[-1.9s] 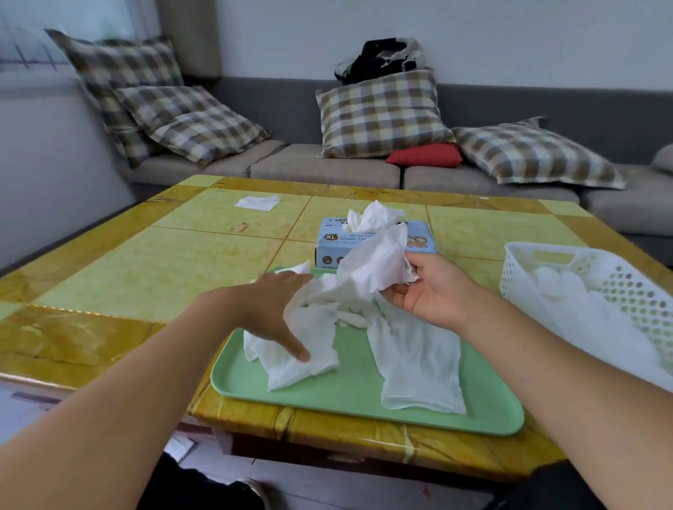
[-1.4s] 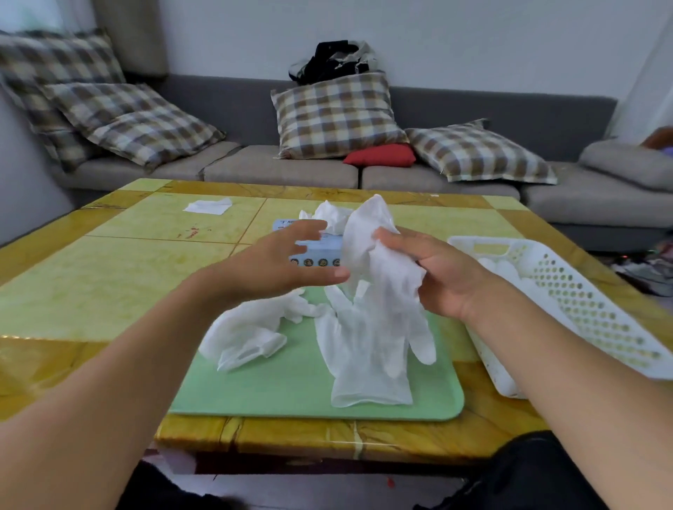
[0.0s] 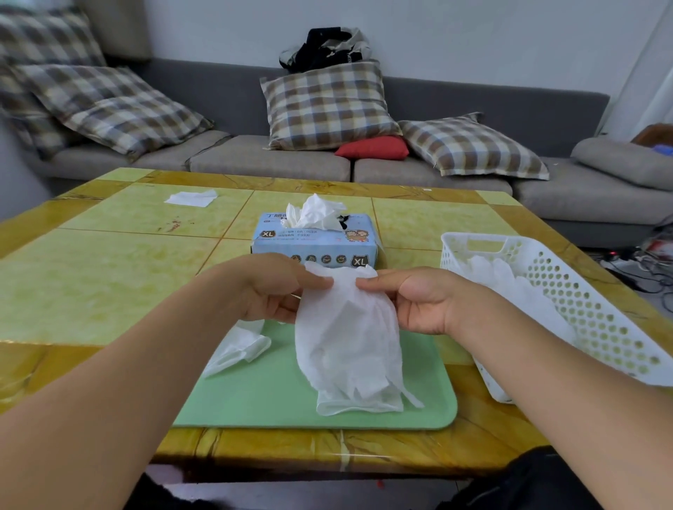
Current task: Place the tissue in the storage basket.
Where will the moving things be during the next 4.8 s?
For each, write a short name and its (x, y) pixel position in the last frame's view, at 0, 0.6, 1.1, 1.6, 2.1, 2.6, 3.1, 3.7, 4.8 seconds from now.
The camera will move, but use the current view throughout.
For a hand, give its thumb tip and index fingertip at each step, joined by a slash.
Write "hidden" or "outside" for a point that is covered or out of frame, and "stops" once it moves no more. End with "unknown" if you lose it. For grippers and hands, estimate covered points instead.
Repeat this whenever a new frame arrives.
white disposable glove: (347, 326) (353, 293) (352, 327) (352, 339) (351, 320) (353, 327) (359, 339) (363, 359) (360, 356)
left hand: (333, 285)/(332, 292) (343, 320)/(337, 320) (333, 358)/(339, 346) (336, 333)/(328, 315) (327, 356)/(329, 301) (335, 358)/(330, 335) (361, 341)/(319, 355) (354, 380)/(317, 383) (354, 347)/(336, 300)
right hand: (355, 289)/(344, 287) (371, 319)/(370, 311) (373, 364)/(366, 359) (350, 326)/(352, 320) (339, 337)/(345, 305) (360, 344)/(359, 344) (343, 312)/(349, 314) (333, 329)/(341, 311) (344, 292)/(352, 297)

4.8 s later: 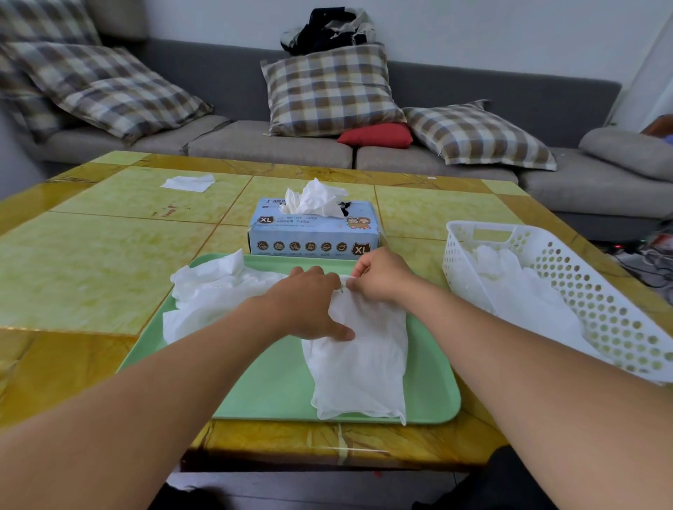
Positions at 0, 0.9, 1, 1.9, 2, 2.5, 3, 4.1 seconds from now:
left hand: (353, 338)/(336, 290) (365, 346)/(351, 287) (365, 345)/(350, 292) (364, 345)/(354, 290) (365, 344)/(358, 287) (363, 346)/(353, 284) (362, 346)/(353, 291) (363, 346)/(335, 294)
right hand: (344, 281)/(353, 286) (369, 276)/(373, 275) (355, 280)/(369, 281) (372, 296)/(380, 282) (367, 301)/(382, 282) (372, 287)/(373, 275) (381, 283)/(375, 267) (356, 274)/(360, 280)

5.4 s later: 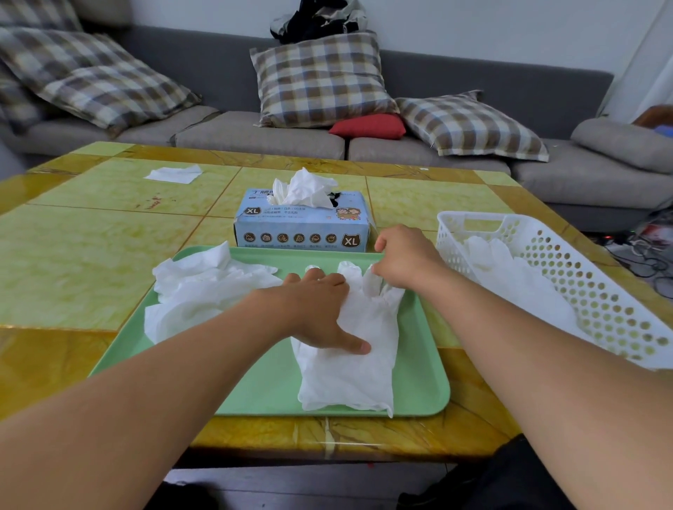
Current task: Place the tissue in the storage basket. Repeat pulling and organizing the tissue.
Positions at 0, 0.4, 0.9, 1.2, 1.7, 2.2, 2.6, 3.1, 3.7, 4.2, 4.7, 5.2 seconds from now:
white disposable glove: (355, 339) (355, 335) (344, 341) (344, 329) (338, 306) (364, 259) (566, 191) (582, 139) (551, 301) (529, 328) (526, 292) (526, 292)
white disposable glove: hidden hidden hidden (344, 344) (344, 314) (368, 268) (574, 206) (588, 151) (564, 313) hidden hidden hidden
white disposable glove: (205, 292) (205, 292) (205, 292) (205, 292) (205, 292) (205, 292) (205, 292) (205, 292) (205, 292) (205, 292) (205, 292) (226, 300)
left hand: (371, 348)/(341, 295) (376, 349)/(338, 288) (338, 326)/(344, 306) (304, 386)/(330, 370) (334, 323)/(327, 322) (356, 176)/(362, 204) (632, 81)/(610, 114) (638, 27)/(628, 50) (554, 352)/(550, 337) (513, 306)/(495, 275) (413, 227)/(421, 218) (211, 330)/(214, 262)
right hand: (384, 268)/(382, 259) (389, 283)/(388, 264) (394, 372)/(357, 353) (383, 387)/(369, 381) (361, 308)/(354, 309) (405, 222)/(387, 216) (664, 71)/(613, 81) (666, 50)/(635, 60) (602, 344)/(581, 330) (508, 328)/(488, 280) (465, 220)/(445, 190) (263, 317)/(263, 311)

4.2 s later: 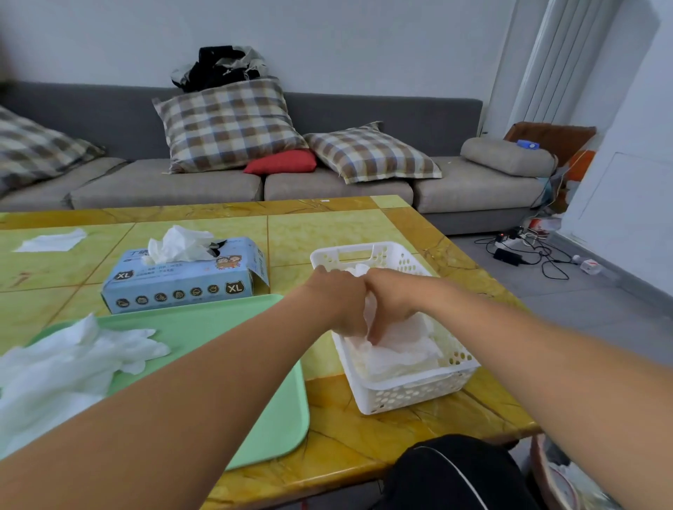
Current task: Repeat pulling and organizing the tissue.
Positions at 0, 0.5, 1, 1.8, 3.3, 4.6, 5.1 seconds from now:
white disposable glove: (394, 342) (390, 309) stops
white disposable glove: (68, 373) (68, 373) (84, 380) (150, 343) (148, 323) (138, 331) (135, 242)
white disposable glove: hidden hidden hidden (35, 374) outside stops
left hand: (369, 327)/(358, 301) (269, 273)/(278, 262) (58, 418)/(69, 341) (68, 400)/(68, 367) (120, 251)/(149, 270) (136, 270)/(181, 280) (111, 214)/(117, 200)
right hand: (370, 348)/(355, 305) (305, 262)/(289, 236) (126, 389)/(129, 382) (174, 319)/(155, 328) (158, 271)/(146, 283) (148, 299)/(161, 300) (179, 229)/(176, 226)

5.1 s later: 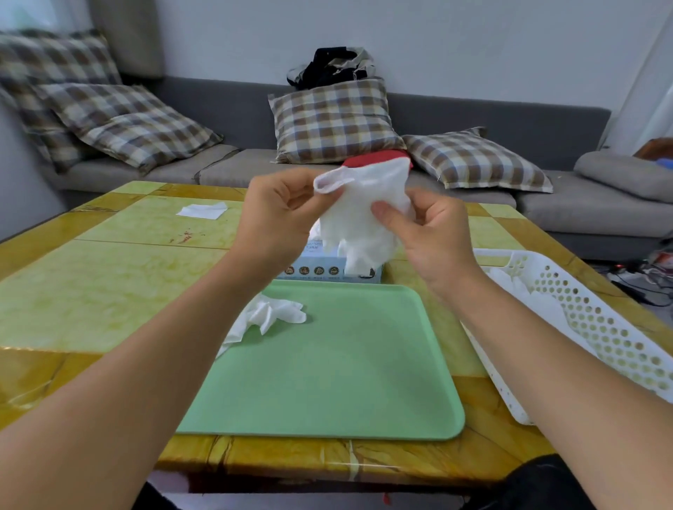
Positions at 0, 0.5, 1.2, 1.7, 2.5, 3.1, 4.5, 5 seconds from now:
white disposable glove: (363, 213) (351, 347) (355, 358) (360, 372) stops
white disposable glove: (258, 315) (258, 315) (258, 315) (246, 314) (269, 287) (255, 300) (371, 274) (371, 271)
white disposable glove: hidden hidden hidden (232, 332) (255, 312) (252, 322) (246, 342) (246, 342)
left hand: (339, 187)/(348, 175) (340, 399)/(351, 383) (341, 383)/(321, 345) (246, 297)/(230, 310) (272, 274)/(270, 281) (283, 237)/(238, 266) (352, 279)/(344, 241) (339, 252)/(334, 256)
right hand: (376, 208)/(376, 205) (385, 389)/(369, 387) (369, 344)/(367, 312) (300, 330)/(300, 326) (314, 250)/(301, 267) (281, 290)/(283, 286) (369, 248)/(358, 255) (385, 230)/(377, 225)

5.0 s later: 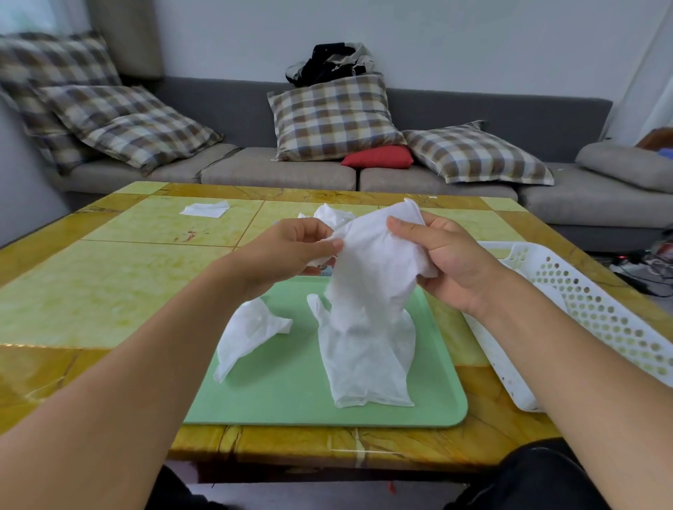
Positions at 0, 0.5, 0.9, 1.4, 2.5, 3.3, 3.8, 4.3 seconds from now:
white disposable glove: (373, 263) (350, 271) (352, 296) (363, 296) (368, 334) (373, 345) (368, 346) (356, 332)
left hand: (342, 247)/(337, 250) (365, 233)/(371, 222) (358, 217)/(371, 226) (349, 234)/(346, 240) (355, 375)/(364, 371) (358, 377)/(361, 351) (341, 377)/(353, 363) (335, 406)/(348, 357)
right hand: (387, 224)/(379, 219) (374, 240)/(363, 212) (372, 226)/(362, 231) (379, 238)/(375, 242) (396, 374)/(384, 365) (382, 305)/(392, 303) (407, 381)/(372, 369) (376, 351)/(374, 356)

